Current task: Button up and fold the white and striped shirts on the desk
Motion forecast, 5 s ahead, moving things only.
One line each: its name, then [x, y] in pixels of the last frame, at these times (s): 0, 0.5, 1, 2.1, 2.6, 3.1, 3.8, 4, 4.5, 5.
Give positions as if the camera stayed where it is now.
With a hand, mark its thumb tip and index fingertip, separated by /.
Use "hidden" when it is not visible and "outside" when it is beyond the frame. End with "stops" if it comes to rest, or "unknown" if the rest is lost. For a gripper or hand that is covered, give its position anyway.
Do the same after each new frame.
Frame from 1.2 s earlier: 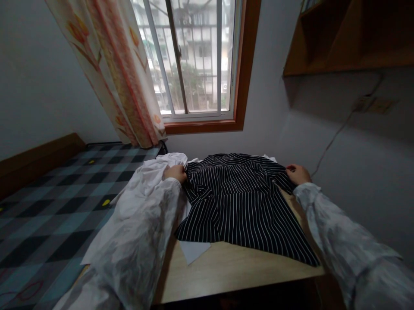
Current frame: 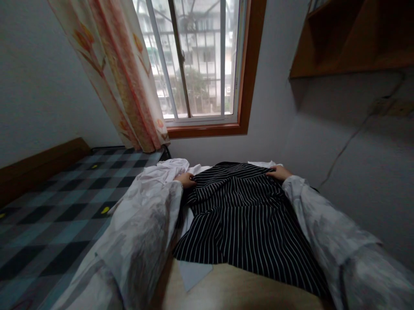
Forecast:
black shirt with white stripes: [241, 215] [240, 207] [243, 209] [247, 207] [245, 212] [246, 217] [243, 215] [242, 218] [240, 217] [242, 220]
left hand: [197, 180]/[193, 181] [192, 146]/[189, 148] [206, 190]/[198, 186] [196, 211]/[198, 210] [197, 233]/[188, 236] [192, 244]/[181, 255] [188, 236]/[179, 243] [187, 238]/[176, 245] [218, 223]/[218, 207] [200, 212]/[195, 204]
right hand: [264, 174]/[267, 173] [273, 145]/[273, 141] [275, 180]/[281, 174] [300, 209]/[297, 206] [299, 231]/[297, 226] [309, 237]/[316, 244] [309, 231]/[314, 232] [307, 232]/[315, 234] [266, 214]/[263, 198] [283, 209]/[285, 196]

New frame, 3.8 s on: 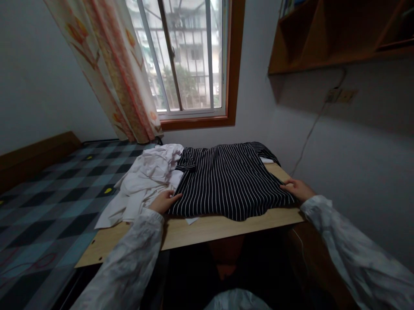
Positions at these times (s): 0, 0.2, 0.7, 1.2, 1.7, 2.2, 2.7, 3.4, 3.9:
black shirt with white stripes: [228, 179] [227, 182] [227, 184] [228, 187] [230, 192] [233, 197] [224, 194] [218, 185] [221, 188]
left hand: [185, 195]/[178, 201] [184, 198]/[175, 204] [209, 187]/[209, 177] [194, 180]/[189, 175] [189, 183]/[188, 180] [197, 182]/[194, 181] [209, 184]/[208, 175] [195, 151]/[194, 155] [195, 162]/[193, 159]
right hand: [277, 187]/[282, 188] [277, 189]/[283, 190] [247, 180]/[245, 169] [260, 176]/[263, 168] [269, 176]/[271, 178] [269, 177]/[273, 176] [225, 171]/[226, 162] [224, 170]/[223, 163] [224, 166]/[223, 163]

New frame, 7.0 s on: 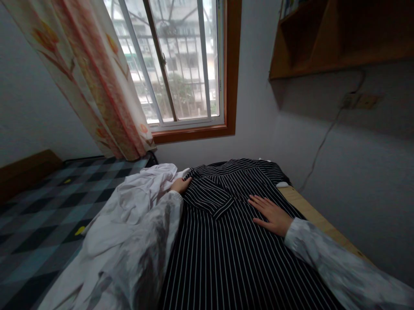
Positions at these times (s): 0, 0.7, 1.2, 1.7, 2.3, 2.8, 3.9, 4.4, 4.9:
black shirt with white stripes: [233, 229] [243, 228] [243, 229] [242, 229] [238, 230] [239, 231] [227, 225] stops
left hand: [190, 179]/[188, 183] [216, 195]/[209, 183] [229, 211]/[225, 193] [222, 204]/[219, 192] [220, 203]/[218, 194] [217, 187]/[212, 184] [188, 178]/[189, 182] [195, 175]/[193, 178] [191, 172]/[191, 175]
right hand: [254, 219]/[247, 201] [279, 175]/[281, 177] [280, 173]/[284, 174] [285, 171]/[286, 169] [258, 201]/[249, 198] [263, 187]/[259, 177] [253, 169]/[253, 169] [242, 167]/[246, 165] [251, 165]/[250, 168]

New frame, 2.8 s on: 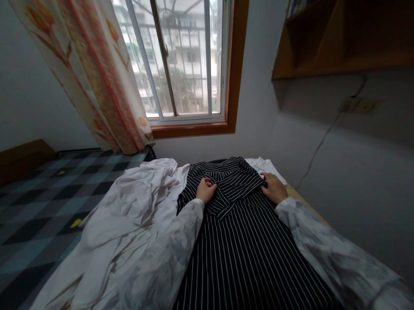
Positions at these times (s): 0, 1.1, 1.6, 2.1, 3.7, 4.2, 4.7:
black shirt with white stripes: [237, 227] [225, 221] [225, 221] [226, 219] [231, 231] stops
left hand: [217, 183]/[212, 180] [187, 173]/[188, 178] [195, 171]/[193, 174] [191, 168]/[191, 171] [189, 201]/[183, 201] [181, 222]/[169, 224] [178, 216]/[170, 219]
right hand: [262, 185]/[259, 175] [252, 167]/[252, 167] [242, 165]/[246, 163] [250, 163]/[249, 166] [266, 192]/[269, 197] unknown

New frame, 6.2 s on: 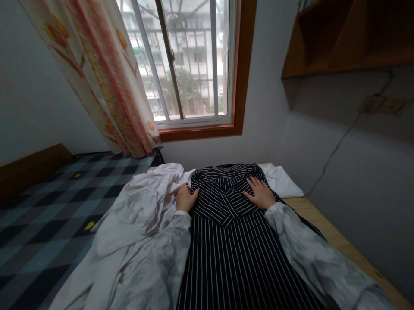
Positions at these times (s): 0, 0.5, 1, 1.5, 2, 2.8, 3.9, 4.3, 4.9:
black shirt with white stripes: [232, 231] [231, 231] [228, 231] [233, 232] [233, 232] [233, 233] [236, 237] [241, 235] [240, 237]
left hand: [198, 189]/[191, 184] [194, 189]/[189, 197] [197, 192]/[193, 196] [220, 205]/[220, 192] [218, 197]/[218, 197] [198, 211]/[192, 207] [197, 221]/[191, 221] [197, 218]/[191, 215] unknown
right hand: [244, 192]/[246, 179] [225, 201]/[221, 189] [219, 207]/[217, 193] [222, 205]/[219, 195] [219, 208]/[217, 196] [222, 204]/[224, 191] [255, 190]/[256, 181] [284, 202]/[286, 206] [293, 218]/[300, 219]

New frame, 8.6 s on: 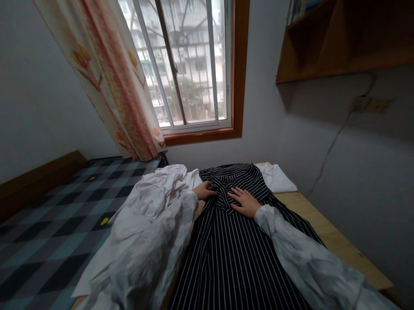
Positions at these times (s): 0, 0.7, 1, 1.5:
right hand: [232, 206]/[227, 194] [229, 196]/[233, 198] [233, 195]/[233, 197] [235, 207]/[236, 204]

